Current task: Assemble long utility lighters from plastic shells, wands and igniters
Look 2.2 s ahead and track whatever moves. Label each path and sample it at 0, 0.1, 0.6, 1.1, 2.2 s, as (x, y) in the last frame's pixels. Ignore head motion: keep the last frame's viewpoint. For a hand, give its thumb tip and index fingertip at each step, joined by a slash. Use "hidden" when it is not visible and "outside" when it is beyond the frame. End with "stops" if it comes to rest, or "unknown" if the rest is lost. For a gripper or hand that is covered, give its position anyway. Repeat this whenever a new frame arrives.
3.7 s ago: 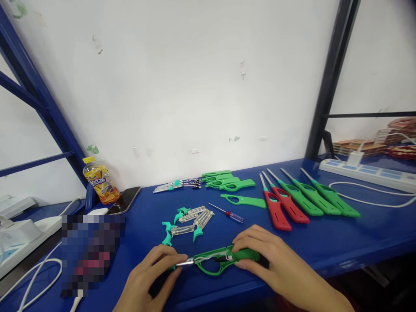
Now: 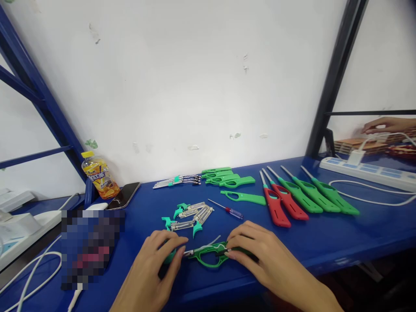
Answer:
igniter with teal trigger: (188, 225) (188, 225) (188, 225) (206, 247) (213, 249)
left hand: (182, 247)/(188, 240) (184, 237)/(187, 238) (183, 225)/(187, 231) (198, 244)/(203, 254) (202, 244)/(211, 251)

